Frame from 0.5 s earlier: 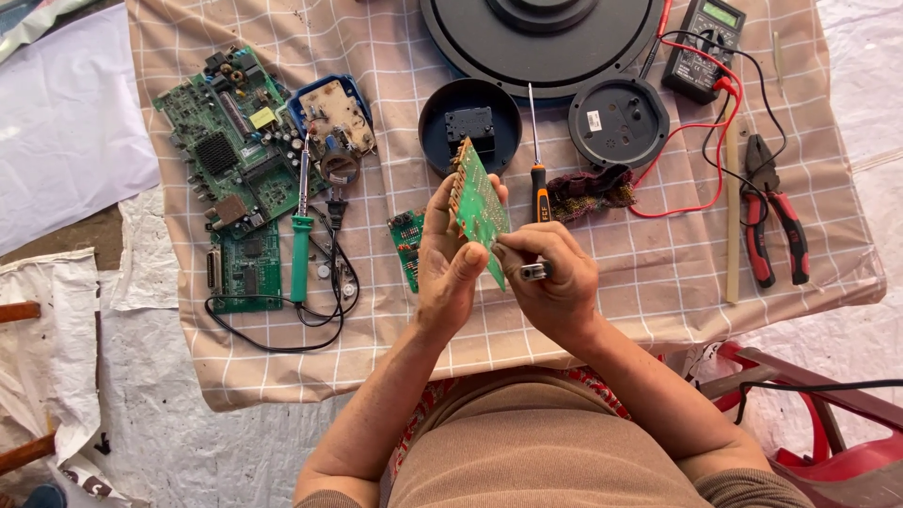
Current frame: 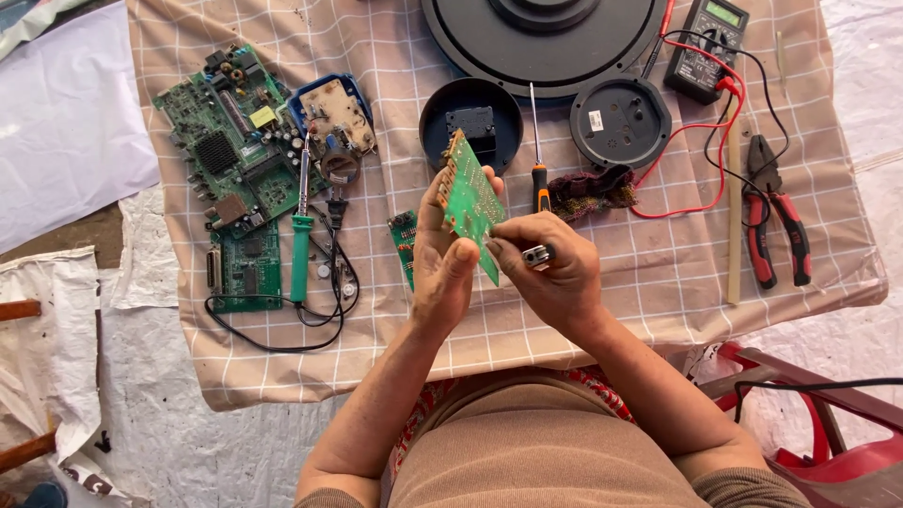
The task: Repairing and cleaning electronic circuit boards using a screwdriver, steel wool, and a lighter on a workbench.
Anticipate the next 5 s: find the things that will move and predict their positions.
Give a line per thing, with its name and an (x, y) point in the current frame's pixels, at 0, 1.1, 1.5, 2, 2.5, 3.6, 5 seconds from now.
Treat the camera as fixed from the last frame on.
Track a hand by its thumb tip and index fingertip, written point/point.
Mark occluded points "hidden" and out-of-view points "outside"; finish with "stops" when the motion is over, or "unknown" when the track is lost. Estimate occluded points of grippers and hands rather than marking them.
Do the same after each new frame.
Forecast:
notched green circuit board with a row of ports: (473, 203) (459, 192) (459, 193) (462, 193) (454, 194) (469, 192) (462, 189)
orange lighter: (539, 258) (514, 261) (509, 260) (510, 256) (555, 242) (535, 250) (568, 227)
left hand: (470, 250)/(454, 165) (439, 236)/(451, 153) (439, 239)/(451, 156) (446, 239)/(456, 156) (438, 239)/(448, 159) (455, 228)/(462, 158) (463, 250)/(419, 134)
right hand: (491, 237)/(496, 228) (513, 212)/(499, 273) (508, 213)/(493, 268) (511, 208)/(495, 262) (503, 240)/(509, 240) (494, 234)/(499, 225) (522, 236)/(527, 239)

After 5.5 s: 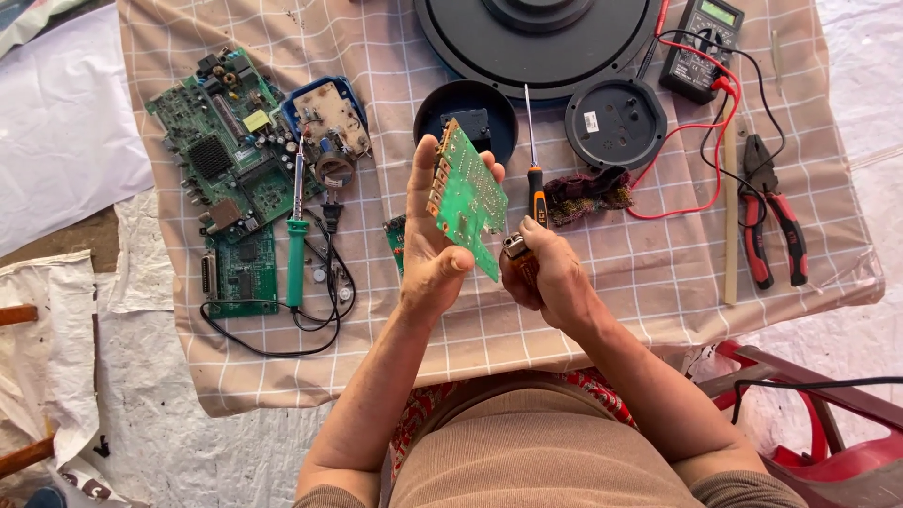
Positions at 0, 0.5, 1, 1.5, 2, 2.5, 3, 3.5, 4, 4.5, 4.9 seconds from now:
notched green circuit board with a row of ports: (468, 195) (460, 194) (465, 193) (480, 178) (477, 190) (487, 183) (486, 183) (352, 198) (372, 217) (317, 192) (328, 187)
orange lighter: (522, 264) (519, 263) (516, 263) (648, 181) (701, 198) stops
small green circuit board with wires: (395, 240) (395, 240) (395, 240) (395, 240) (395, 240) (395, 240) (395, 240) (395, 240) (417, 250) (376, 242) (382, 241)
left hand: (467, 268)/(425, 139) (465, 276)/(429, 140) (465, 268)/(432, 139) (416, 235)/(430, 154) (445, 221)/(462, 160) (479, 209)/(462, 175) (483, 209)/(468, 189) (332, 193)/(328, 185) (342, 219)/(341, 206) (304, 202)/(281, 183) (301, 199)/(286, 182)
right hand: (526, 213)/(514, 282) (522, 216)/(506, 277) (521, 212)/(495, 262) (635, 184)/(646, 170) (534, 223)/(534, 210) (509, 214)/(514, 211) (514, 220)/(515, 210) (509, 251)/(511, 256) (446, 256)/(451, 234) (408, 264)/(406, 237) (434, 253)/(430, 240)

